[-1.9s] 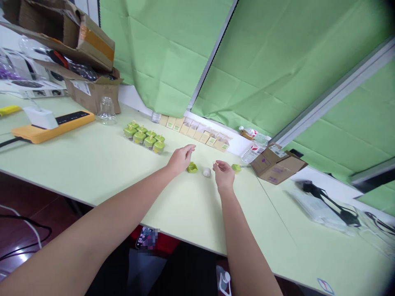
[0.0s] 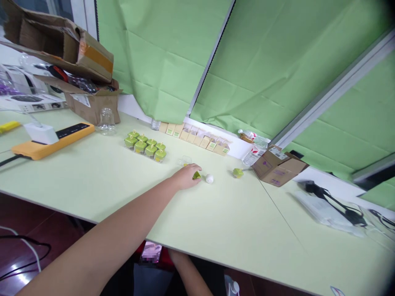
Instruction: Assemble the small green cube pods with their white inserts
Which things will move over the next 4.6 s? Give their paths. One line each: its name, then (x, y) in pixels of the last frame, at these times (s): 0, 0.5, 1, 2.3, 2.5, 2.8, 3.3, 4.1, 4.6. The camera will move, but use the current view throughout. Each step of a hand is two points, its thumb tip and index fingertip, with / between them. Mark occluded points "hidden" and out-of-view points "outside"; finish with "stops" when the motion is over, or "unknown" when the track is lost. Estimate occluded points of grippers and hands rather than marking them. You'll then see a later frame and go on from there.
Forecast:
left hand: (200, 179)/(203, 171) (199, 179)/(201, 170) (200, 181)/(200, 170) (204, 177)/(203, 167) (202, 177)/(203, 167) (202, 175)/(204, 166) (201, 175)/(208, 165) stops

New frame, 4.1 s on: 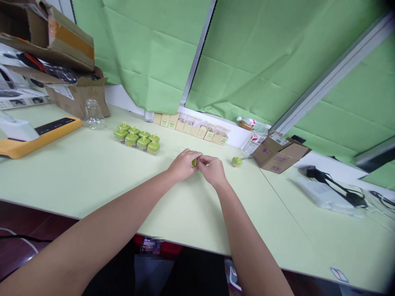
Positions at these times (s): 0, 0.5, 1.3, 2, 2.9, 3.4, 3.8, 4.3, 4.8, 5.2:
green cube pod cap: (195, 163) (195, 161) (196, 161) (200, 159) (202, 155) (206, 154) (202, 158) (200, 161) (196, 157) (195, 159)
white pod insert: (205, 169) (205, 169) (205, 169) (205, 169) (205, 169) (205, 169) hidden hidden hidden (209, 158)
left hand: (196, 166)/(205, 160) (196, 165)/(205, 158) (200, 166)/(206, 161) (204, 165)/(210, 152) (200, 156)/(200, 157) (198, 159)/(199, 152) (207, 169)/(208, 153) (204, 169)/(207, 157) (202, 163)/(201, 155) (200, 164)/(199, 157)
right hand: (200, 162)/(196, 165) (200, 162)/(196, 164) (199, 161)/(197, 161) (201, 157)/(201, 157) (202, 155)/(201, 154) (203, 155)/(205, 154) (201, 160)/(201, 160) (198, 162)/(199, 162) (203, 167)/(201, 164) (204, 159)/(206, 154)

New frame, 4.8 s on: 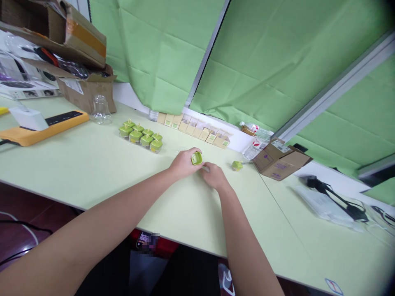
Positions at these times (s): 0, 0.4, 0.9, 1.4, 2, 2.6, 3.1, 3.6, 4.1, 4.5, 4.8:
green cube pod cap: (197, 158) (195, 159) (194, 158) (193, 159) (191, 161) (189, 162) (189, 162) (190, 163) (189, 162) stops
white pod insert: hidden (210, 159) (206, 157) (198, 159) (194, 161) (192, 162) (192, 163) (192, 164) (192, 162) (192, 160) (192, 158)
left hand: (203, 164)/(202, 156) (201, 164)/(200, 157) (197, 164)/(197, 159) (194, 164)/(196, 158) (193, 166)/(194, 162) (191, 168)/(194, 163) (193, 169)/(195, 165) (193, 170)/(195, 165) (192, 166)/(194, 162) (191, 165)/(194, 162) (192, 164)/(195, 159)
right hand: (203, 168)/(202, 165) (205, 160)/(207, 156) (207, 160)/(206, 152) (198, 163)/(200, 155) (193, 165)/(193, 157) (192, 165)/(192, 158) (192, 167)/(192, 160) (192, 167)/(191, 161) (192, 164)/(191, 158) (192, 163)/(189, 154) (192, 162)/(192, 153)

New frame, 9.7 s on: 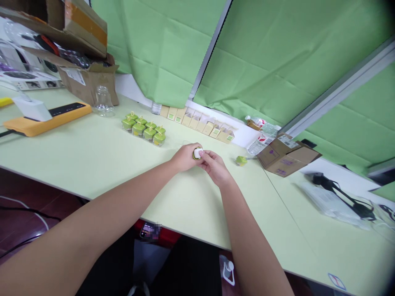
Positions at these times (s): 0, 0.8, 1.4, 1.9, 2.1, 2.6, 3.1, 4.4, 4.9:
left hand: (204, 159)/(203, 154) (204, 159)/(203, 154) (205, 159)/(204, 154) (206, 159)/(204, 154) (206, 159)/(204, 154) (205, 159)/(204, 154) (206, 159)/(204, 153) (207, 160)/(205, 154) (212, 161)/(210, 145)

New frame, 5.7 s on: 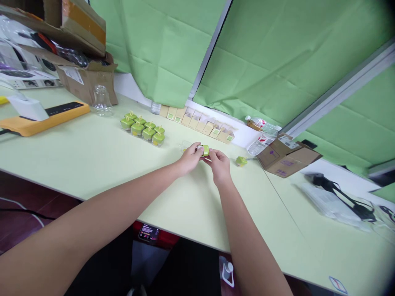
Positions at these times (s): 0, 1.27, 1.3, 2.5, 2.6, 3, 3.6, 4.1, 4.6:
green cube pod cap: (206, 150) (210, 151) (208, 152) (220, 152) (225, 154) (215, 152) (203, 156) (203, 158) (200, 159)
white pod insert: (201, 150) (205, 151) (204, 151) (216, 151) (221, 152) (211, 152) hidden hidden hidden
clear plastic pod cover: (186, 146) (186, 146) (186, 146) hidden hidden (192, 153) (197, 157) stops
left hand: (205, 147)/(204, 143) (207, 148)/(206, 148) (208, 148)/(206, 150) (199, 139)/(198, 137) (190, 133)/(191, 131) (195, 158)/(193, 153) (203, 167)/(197, 162) (203, 168)/(201, 160) (203, 167)/(202, 159)
right hand: (209, 148)/(208, 152) (215, 148)/(213, 152) (214, 148)/(212, 152) (225, 151)/(223, 153) (229, 153)/(224, 153) (221, 149)/(220, 151) (208, 152)/(206, 154) (206, 153)/(204, 156) (202, 156)/(202, 158)

